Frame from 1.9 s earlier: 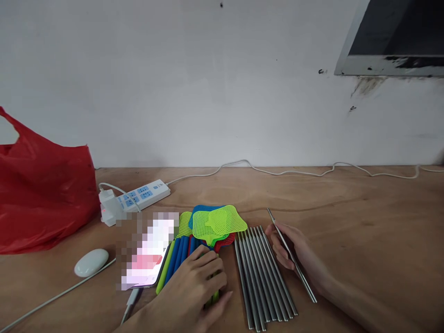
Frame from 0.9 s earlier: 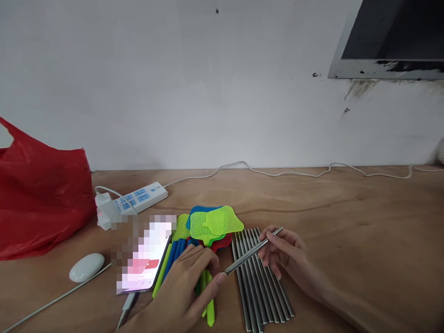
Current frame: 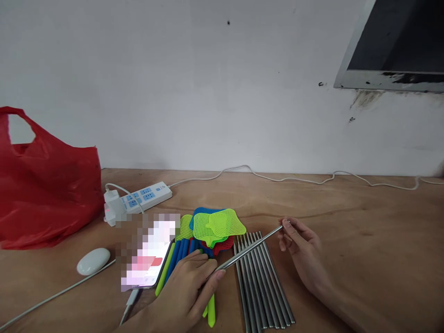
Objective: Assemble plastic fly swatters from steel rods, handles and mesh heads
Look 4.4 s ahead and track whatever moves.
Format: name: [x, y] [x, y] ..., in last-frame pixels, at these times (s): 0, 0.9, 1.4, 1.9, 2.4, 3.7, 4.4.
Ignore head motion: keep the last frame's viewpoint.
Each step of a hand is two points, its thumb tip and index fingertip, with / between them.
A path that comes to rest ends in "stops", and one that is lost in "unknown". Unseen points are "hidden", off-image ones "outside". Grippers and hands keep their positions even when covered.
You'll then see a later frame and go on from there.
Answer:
steel rod: [246, 250] [236, 257] [262, 258] [290, 271] [286, 278] stops
steel rod: [241, 289] [241, 289] [241, 289] [241, 289] [241, 289] [225, 285] [237, 285]
left hand: [222, 271]/[213, 294] [222, 276]/[216, 298] [230, 290]/[224, 298] [226, 284]/[228, 293] [224, 281]/[231, 291] [222, 308]/[219, 309] [221, 293]/[223, 301]
right hand: [282, 223]/[282, 222] [266, 250]/[259, 225] [277, 226]/[269, 235] [264, 237]/[264, 233] [268, 237]/[270, 246] [265, 240]/[274, 254] [259, 255]/[254, 258]

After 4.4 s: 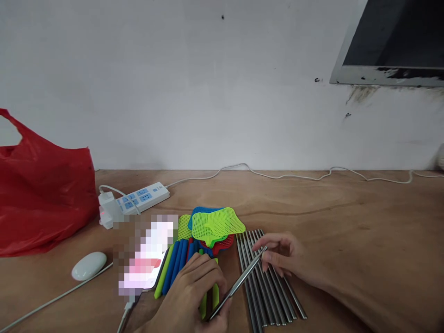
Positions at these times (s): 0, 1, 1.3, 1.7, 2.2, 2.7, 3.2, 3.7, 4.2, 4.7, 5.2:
steel rod: [238, 284] [269, 232] [265, 234] [268, 237] [265, 238] [260, 250] [276, 237] [278, 236] [277, 239] [277, 241] [280, 243]
lime green plastic handle: [215, 292] [214, 292] [224, 293] [229, 282] [227, 278] [228, 286] [280, 289] [284, 286] [287, 292] [287, 293] [301, 297]
lime green mesh swatter head: [225, 222] [225, 222] [225, 222] [225, 222] [225, 222] [225, 222] [225, 222] [222, 226] [224, 230] [228, 237] [223, 226]
left hand: [222, 293]/[224, 301] [221, 281]/[212, 293] [223, 291]/[219, 300] [224, 284]/[222, 297] [224, 280]/[222, 292] [226, 285]/[222, 301] [217, 262]/[223, 241] [217, 254]/[217, 238] [209, 253]/[216, 240] [208, 249]/[215, 246] [209, 238]/[208, 236]
right hand: [259, 253]/[254, 256] [289, 214]/[287, 221] [284, 215]/[281, 223] [287, 215]/[284, 224] [281, 216]/[281, 227] [271, 232]/[265, 239] [273, 220]/[268, 230] [275, 217]/[272, 230] [273, 220]/[272, 235] stops

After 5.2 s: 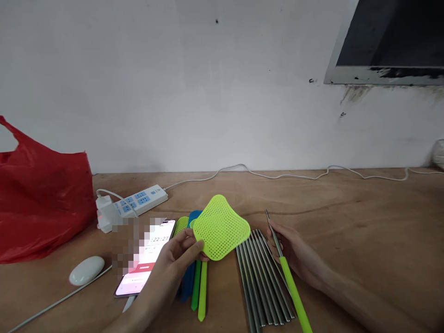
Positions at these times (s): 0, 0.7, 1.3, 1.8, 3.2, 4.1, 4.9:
steel rod: [277, 243] [283, 246] [269, 278] [268, 279] [275, 289] [263, 252] [244, 268]
lime green plastic handle: [296, 296] [322, 293] [326, 313] [316, 312] [326, 319] [238, 300] [219, 294]
lime green mesh swatter head: [220, 228] [228, 245] [209, 231] [207, 236] [214, 249] [289, 206] [287, 225]
left hand: [206, 240]/[206, 238] [213, 249]/[211, 258] [219, 256]/[215, 247] [223, 268]/[218, 261] [211, 255]/[206, 251] [220, 256]/[221, 260] [233, 283]/[229, 284]
right hand: [267, 221]/[268, 238] [268, 222]/[269, 242] [254, 273]/[239, 280] [254, 282]/[237, 278] [253, 287]/[243, 290] [274, 228]/[268, 234] [262, 246]/[256, 248]

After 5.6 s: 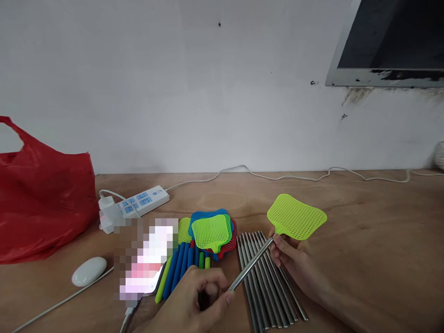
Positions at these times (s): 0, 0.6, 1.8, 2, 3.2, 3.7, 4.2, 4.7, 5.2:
steel rod: [286, 277] [286, 277] [286, 277] [286, 277] [286, 277] [286, 277] [286, 277] [285, 274] [294, 270]
steel rod: [248, 266] [255, 258] [254, 266] [255, 267] [261, 255] [299, 246] [298, 244] [296, 242] [295, 240]
lime green plastic handle: [216, 303] [225, 295] [227, 298] [228, 298] [237, 308] [333, 294] [340, 307] stops
lime green plastic handle: [207, 279] [207, 279] [207, 279] [207, 279] [207, 279] [207, 279] [211, 292] [211, 292] [224, 290]
lime green mesh swatter head: [296, 217] [306, 211] hidden [302, 225] hidden [272, 205] [277, 214] stops
right hand: [273, 235]/[270, 236] [284, 216]/[283, 238] [274, 237]/[278, 264] [272, 240]/[270, 260] [275, 230]/[266, 236] [280, 223]/[288, 232] [278, 233]/[281, 240] [275, 252]/[282, 257] [280, 245]/[291, 249]

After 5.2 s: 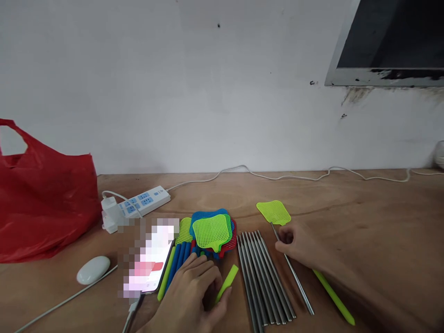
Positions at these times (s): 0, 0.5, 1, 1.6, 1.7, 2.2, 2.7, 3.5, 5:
steel rod: [291, 268] [262, 243] [252, 257] [252, 256] [254, 257] [281, 237] [274, 247] [271, 248] [268, 274]
lime green plastic handle: [224, 288] [224, 278] [223, 278] [223, 282] [225, 282] [298, 279] [307, 286] [305, 288] [318, 306]
lime green mesh swatter head: [212, 231] [212, 231] [212, 231] [212, 231] [212, 231] [212, 231] [214, 240] [216, 238] [215, 236]
left hand: [225, 284]/[216, 299] [226, 278]/[225, 286] [227, 278]/[225, 282] [228, 282]/[228, 285] [229, 283]/[230, 284] [219, 263]/[222, 245] [216, 257]/[216, 238] [219, 260]/[217, 234] [221, 252]/[208, 229]
right hand: [278, 245]/[289, 248] [277, 222]/[275, 227] [263, 243]/[257, 246] [266, 241]/[263, 245] [262, 248]/[258, 249] [273, 221]/[269, 233] [265, 230]/[262, 248] [262, 234]/[260, 253] [258, 266]/[258, 290]

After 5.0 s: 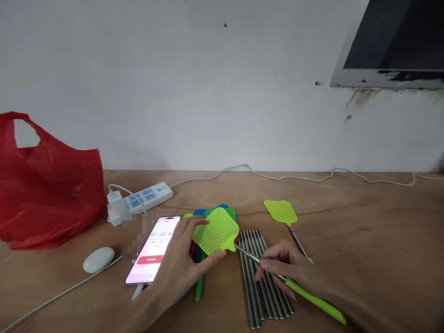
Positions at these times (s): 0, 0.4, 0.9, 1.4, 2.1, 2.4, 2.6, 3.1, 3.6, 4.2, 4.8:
steel rod: [267, 266] [267, 268] [269, 265] [268, 267] [270, 274] [271, 273] [272, 261] [261, 242] [258, 250] [252, 251] [251, 249]
lime green plastic handle: [316, 301] [315, 302] [316, 300] [315, 301] [315, 304] [316, 303] [314, 298] [236, 264] [228, 276] [222, 273] [221, 276]
lime green mesh swatter head: [216, 231] [213, 231] [212, 229] [211, 230] [212, 237] [214, 236] [220, 218] [293, 217] [310, 216] [305, 220] [298, 214]
left hand: [222, 247]/[210, 224] [221, 244]/[210, 225] [205, 232]/[200, 213] [209, 232]/[202, 211] [210, 241]/[199, 218] [211, 241]/[200, 219] [201, 229]/[197, 211] [220, 245]/[221, 256] [235, 282]/[237, 271] [224, 273]/[224, 283] [226, 274]/[223, 284]
right hand: [258, 261]/[257, 285] [256, 262]/[255, 285] [257, 260]/[256, 280] [257, 262]/[254, 280] [255, 267]/[254, 287] [256, 264]/[255, 285] [258, 247]/[256, 264] [268, 231]/[265, 232] [265, 244]/[262, 243] [268, 235]/[260, 235] [268, 234]/[266, 215]

